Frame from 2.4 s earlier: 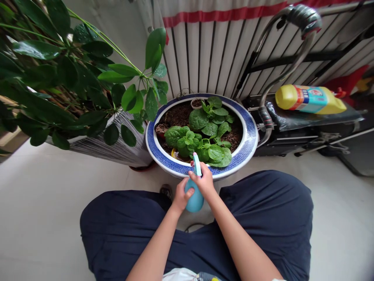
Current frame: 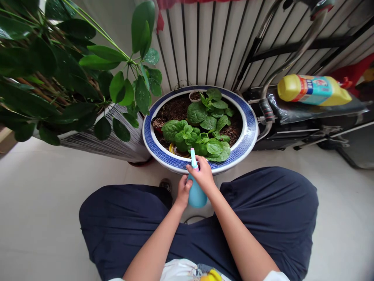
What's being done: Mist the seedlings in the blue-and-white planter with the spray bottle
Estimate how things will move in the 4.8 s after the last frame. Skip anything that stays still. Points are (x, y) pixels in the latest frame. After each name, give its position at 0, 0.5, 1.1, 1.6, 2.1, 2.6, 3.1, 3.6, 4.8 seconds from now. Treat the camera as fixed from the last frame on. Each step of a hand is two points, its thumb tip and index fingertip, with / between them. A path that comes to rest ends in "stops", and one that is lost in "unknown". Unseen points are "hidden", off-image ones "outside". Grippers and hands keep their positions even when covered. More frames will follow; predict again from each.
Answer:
light blue spray bottle: (196, 184) (194, 183) (191, 178) (179, 168) (177, 156) (169, 158) (170, 163) (177, 159) (190, 154)
left hand: (191, 179)/(192, 180) (189, 173)/(194, 175) (185, 169)/(189, 172) (173, 166)/(174, 165) (176, 137)/(173, 131) (161, 132)/(158, 126) (165, 134)/(167, 135) (179, 137)/(180, 134) (194, 151)/(201, 144)
right hand: (188, 165)/(191, 159) (188, 161)/(191, 156) (184, 156)/(186, 156) (181, 188)/(184, 158) (179, 175)/(186, 151) (177, 176)/(179, 153) (174, 181)/(177, 158) (182, 174)/(181, 155) (207, 157)/(197, 133)

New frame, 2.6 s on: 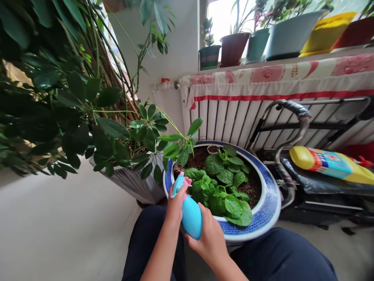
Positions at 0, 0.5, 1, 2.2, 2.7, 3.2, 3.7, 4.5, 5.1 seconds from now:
light blue spray bottle: (189, 210) (188, 215) (197, 213) (211, 211) (213, 210) stops
left hand: (187, 182)/(184, 175) (190, 184)/(190, 185) (203, 190)/(203, 187) (215, 208)/(222, 201) (216, 207)/(223, 202) (217, 205)/(221, 202) (217, 205)/(221, 203) (219, 206)/(225, 197) (219, 203)/(224, 199)
right hand: (193, 235)/(198, 206) (189, 241)/(195, 212) (198, 234)/(199, 209) (229, 218)/(219, 189) (231, 220)/(222, 189) (232, 220)/(223, 189) (233, 220)/(223, 189) (234, 217)/(226, 189) (233, 214)/(226, 188)

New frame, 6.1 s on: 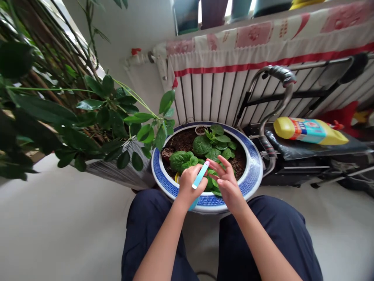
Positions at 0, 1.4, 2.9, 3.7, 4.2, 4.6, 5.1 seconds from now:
light blue spray bottle: (198, 183) (188, 187) (189, 188) (189, 187) stops
left hand: (201, 179)/(206, 175) (200, 179)/(203, 171) (198, 178)/(201, 177) (198, 178)/(200, 180) (197, 179)/(198, 183) (199, 179)/(202, 179) (200, 179)/(203, 178)
right hand: (216, 181)/(218, 158) (206, 187)/(203, 167) (206, 186)/(205, 173) (209, 181)/(205, 162) stops

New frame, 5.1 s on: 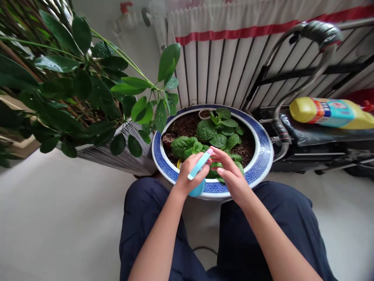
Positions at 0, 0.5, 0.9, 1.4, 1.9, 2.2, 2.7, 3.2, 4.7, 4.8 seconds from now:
left hand: (207, 165)/(211, 164) (207, 165)/(211, 165) (207, 165)/(210, 166) (205, 168)/(209, 167) (204, 168)/(208, 169) (204, 169)/(207, 169) (204, 169)/(207, 171) (203, 171)/(205, 173) (208, 189)/(204, 150) (208, 191)/(204, 151)
right hand: (215, 168)/(212, 148) (214, 170)/(210, 150) (214, 170)/(211, 149) (214, 170)/(210, 150) (213, 171)/(209, 150) (213, 173)/(209, 151) (212, 174)/(209, 151) (211, 176)/(208, 152) (199, 179)/(202, 155) (199, 179)/(202, 154)

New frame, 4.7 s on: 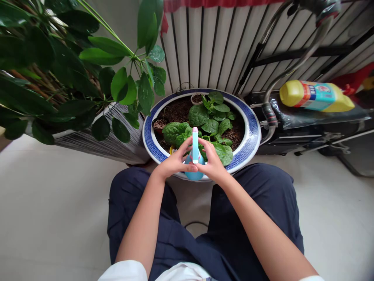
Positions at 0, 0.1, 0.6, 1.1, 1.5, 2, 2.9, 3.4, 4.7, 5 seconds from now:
light blue spray bottle: (195, 158) (195, 159) (195, 159) (195, 160) (196, 159) (196, 158) (197, 166) (200, 167) (230, 197) (232, 209)
left hand: (198, 171)/(195, 134) (198, 172)/(195, 135) (200, 168)/(196, 142) (198, 174)/(195, 137) (199, 170)/(196, 139) (200, 166)/(195, 144) (204, 177)/(195, 145) (207, 179)/(203, 147) (211, 190)/(221, 190) (217, 201)/(227, 204)
right hand: (190, 162)/(193, 140) (191, 162)/(193, 139) (189, 162)/(192, 145) (189, 164)/(192, 140) (189, 161)/(193, 143) (190, 159)/(193, 146) (191, 168)/(192, 148) (194, 168)/(199, 151) (230, 170)/(226, 171) (227, 181)/(227, 184)

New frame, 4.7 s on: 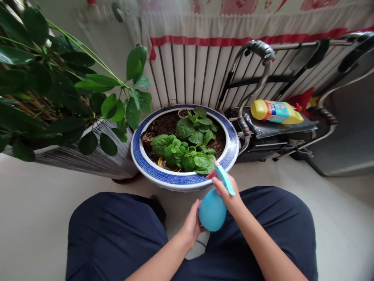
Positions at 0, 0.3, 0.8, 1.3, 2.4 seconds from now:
light blue spray bottle: (214, 204) (218, 216) (220, 213) (223, 218) (209, 209)
left hand: (199, 198)/(208, 198) (205, 210)/(215, 212) (208, 209)/(216, 212) (209, 213)/(225, 231) (196, 208)/(202, 208)
right hand: (212, 177)/(210, 178) (211, 187)/(211, 190) (217, 188)/(215, 186) (214, 192)/(213, 194) (200, 181)/(201, 185)

